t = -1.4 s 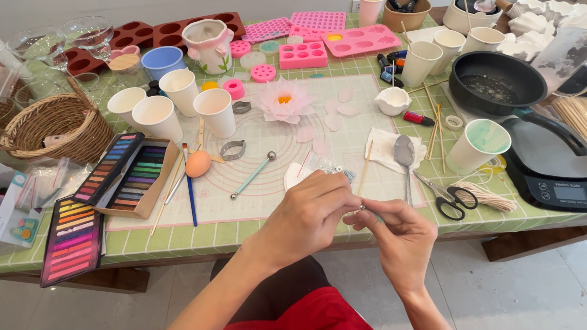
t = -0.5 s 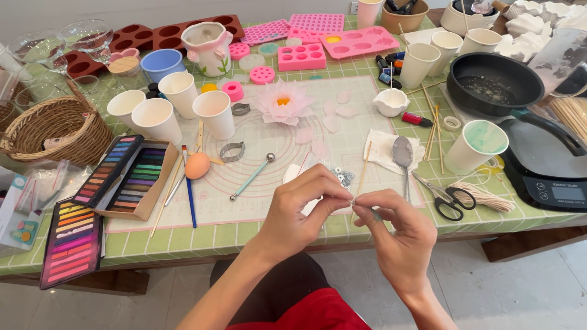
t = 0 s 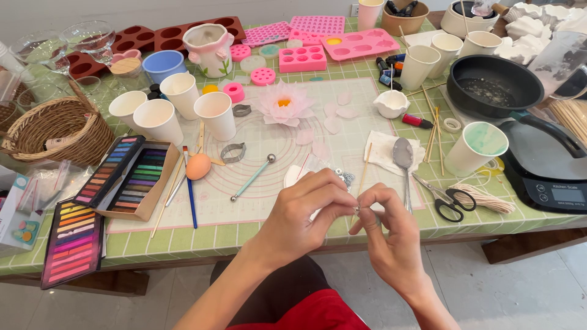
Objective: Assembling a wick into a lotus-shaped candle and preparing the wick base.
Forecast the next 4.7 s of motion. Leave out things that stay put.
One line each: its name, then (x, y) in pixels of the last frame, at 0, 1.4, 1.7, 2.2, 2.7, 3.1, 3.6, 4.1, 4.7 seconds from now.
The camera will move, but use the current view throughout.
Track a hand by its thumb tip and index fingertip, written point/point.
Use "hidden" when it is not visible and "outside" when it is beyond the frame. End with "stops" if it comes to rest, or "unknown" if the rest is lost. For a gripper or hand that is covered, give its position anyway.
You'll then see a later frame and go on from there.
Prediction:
white cotton wick: (351, 207) (330, 206) (335, 199) (344, 184) (353, 202) (344, 203) (313, 154) (370, 166) (388, 141)
small metal wick tab: (358, 209) (356, 208) (349, 194) hidden hidden hidden (378, 167) (380, 162) (405, 139)
left hand: (350, 211)/(352, 201) (354, 218)/(351, 206) (341, 206)/(342, 193) (338, 206)/(344, 193) (346, 202)/(344, 197) (339, 209)/(342, 176) (263, 146)/(268, 145) (373, 167)/(368, 166) (389, 145)/(391, 145)
right hand: (361, 208)/(361, 205) (362, 209)/(363, 205) (366, 201)/(354, 189) (355, 203)/(348, 192) (361, 199)/(356, 193) (366, 187)/(354, 187) (388, 170)/(382, 166) (388, 168)/(387, 160) (434, 163)/(431, 148)

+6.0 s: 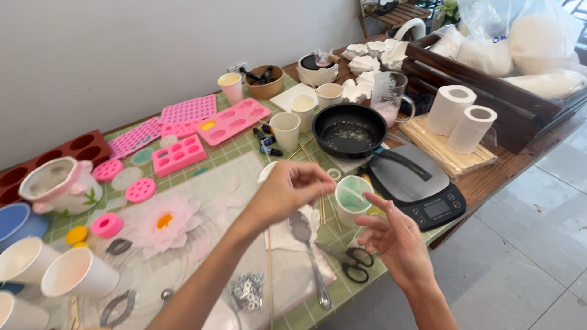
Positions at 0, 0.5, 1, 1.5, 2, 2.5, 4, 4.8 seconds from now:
white cotton wick: (336, 186) (338, 118) (334, 126) (335, 123) (336, 123) (336, 120) (340, 126) (294, 136)
left hand: (332, 186)/(332, 188) (335, 117)/(335, 115) (331, 121)/(331, 119) (331, 119)/(332, 117) (330, 120)/(332, 118) (333, 120)/(333, 120) (332, 137)/(333, 134) (290, 133)/(286, 132)
right hand: (392, 206)/(368, 197) (411, 204)/(393, 210) (405, 203)/(387, 207) (406, 202)/(388, 206) (407, 203)/(389, 207) (409, 205)/(391, 209) (410, 206)/(391, 210) (414, 202)/(395, 208)

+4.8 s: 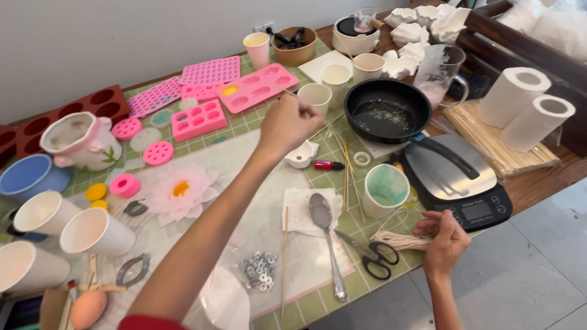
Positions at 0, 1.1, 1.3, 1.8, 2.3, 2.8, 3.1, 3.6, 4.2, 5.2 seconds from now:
white cotton wick: (323, 123) (291, 198) (274, 176) (163, 276) outside outside outside outside outside outside
small metal wick tab: hidden hidden hidden (177, 255) outside (190, 303) (201, 285) (189, 312) (204, 303) hidden
left hand: (319, 120)/(315, 117) (286, 191)/(287, 188) (272, 178)/(272, 178) (153, 281)/(166, 280) outside outside outside outside outside outside
right hand: (450, 212)/(425, 214) (326, 266)/(328, 260) (329, 265)/(330, 259) (329, 263)/(326, 253) outside (196, 324)/(190, 327) (213, 305)/(204, 307) (210, 319)/(197, 319) (215, 316)/(206, 309) outside/(210, 325)

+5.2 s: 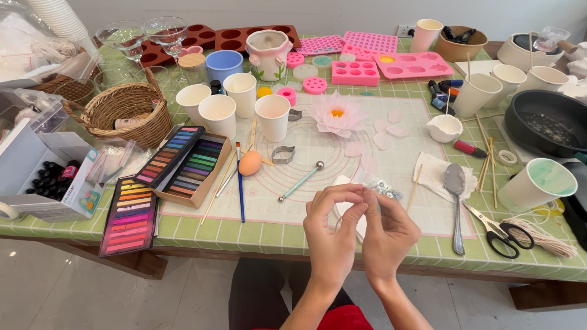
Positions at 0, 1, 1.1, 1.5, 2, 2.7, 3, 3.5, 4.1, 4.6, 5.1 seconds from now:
white cotton wick: (361, 197) (350, 235) (356, 214) (342, 203) (322, 183) (378, 159) (412, 152) (428, 158) (428, 164) (426, 162) (432, 151)
small metal wick tab: hidden hidden hidden hidden (320, 256) (360, 218) (374, 221) (393, 225) (399, 226) (407, 232) (412, 202)
left hand: (366, 204)/(361, 202) (359, 240)/(355, 203) (356, 226)/(359, 206) (332, 199)/(356, 203) (317, 146)/(338, 165) (356, 121)/(359, 109) (314, 117)/(303, 123) (309, 107)/(291, 118) (329, 111)/(324, 116) (336, 120)/(327, 118) (329, 122)/(325, 122)
right hand: (369, 198)/(368, 191) (393, 185)/(382, 181) (391, 188)/(380, 184) (390, 193)/(383, 191) (370, 275)/(361, 297) (382, 151)/(372, 146) (410, 157)/(400, 151) (427, 163)/(415, 160) (430, 166)/(417, 163) (428, 165)/(417, 157) (423, 168)/(414, 158)

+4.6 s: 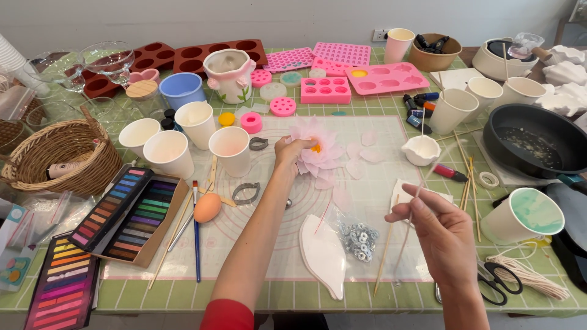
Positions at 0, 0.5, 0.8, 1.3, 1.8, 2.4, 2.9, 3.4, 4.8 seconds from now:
pink lotus candle: (317, 148) (317, 149) (324, 166) hidden hidden hidden hidden (350, 154) (318, 115)
white cotton wick: (415, 197) (421, 186) (405, 202) (398, 221) (365, 242) (372, 241) (370, 230) (360, 157) (348, 145)
small metal wick tab: (397, 282) (401, 248) (414, 266) (385, 297) (398, 307) (418, 320) (412, 313) hidden hidden
left hand: (314, 140)/(304, 136) (306, 144)/(302, 142) (294, 154)/(306, 150) (261, 187)/(304, 166) (222, 220)/(281, 195) (235, 217)/(294, 192) (228, 205)/(294, 179) (266, 131)/(304, 114) (286, 129)/(307, 121)
right hand: (417, 202)/(404, 190) (412, 207)/(401, 193) (407, 224)/(395, 205) (406, 238)/(391, 220) (384, 266)/(373, 251) (388, 265)/(374, 250) (385, 252)/(370, 240) (359, 165)/(350, 143) (343, 142)/(342, 138)

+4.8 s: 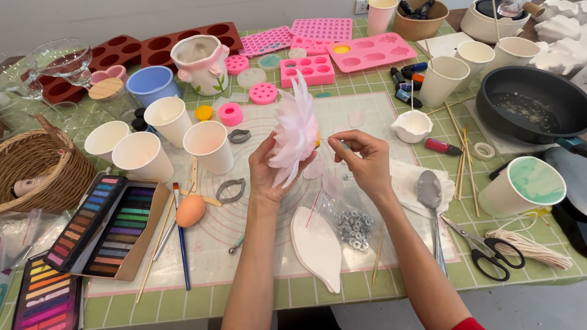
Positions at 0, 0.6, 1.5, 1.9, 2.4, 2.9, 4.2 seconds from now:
pink lotus candle: (295, 133) (312, 137) (316, 145) (331, 141) (360, 108) (367, 113) (376, 122)
white cotton wick: (338, 147) (344, 147) (347, 153) (350, 162) (354, 171) (358, 180) (368, 185)
left hand: (268, 134)/(291, 122) (277, 138)/(298, 123) (280, 141)/(304, 127) (285, 136)/(309, 121) (322, 101)/(340, 88) (336, 104)/(349, 92) (360, 88)/(340, 70)
right hand: (332, 144)/(331, 139) (341, 147)/(339, 141) (338, 155)/(338, 147) (350, 154)/(349, 133) (365, 137)/(364, 120) (363, 138)/(372, 109) (364, 148)/(370, 122)

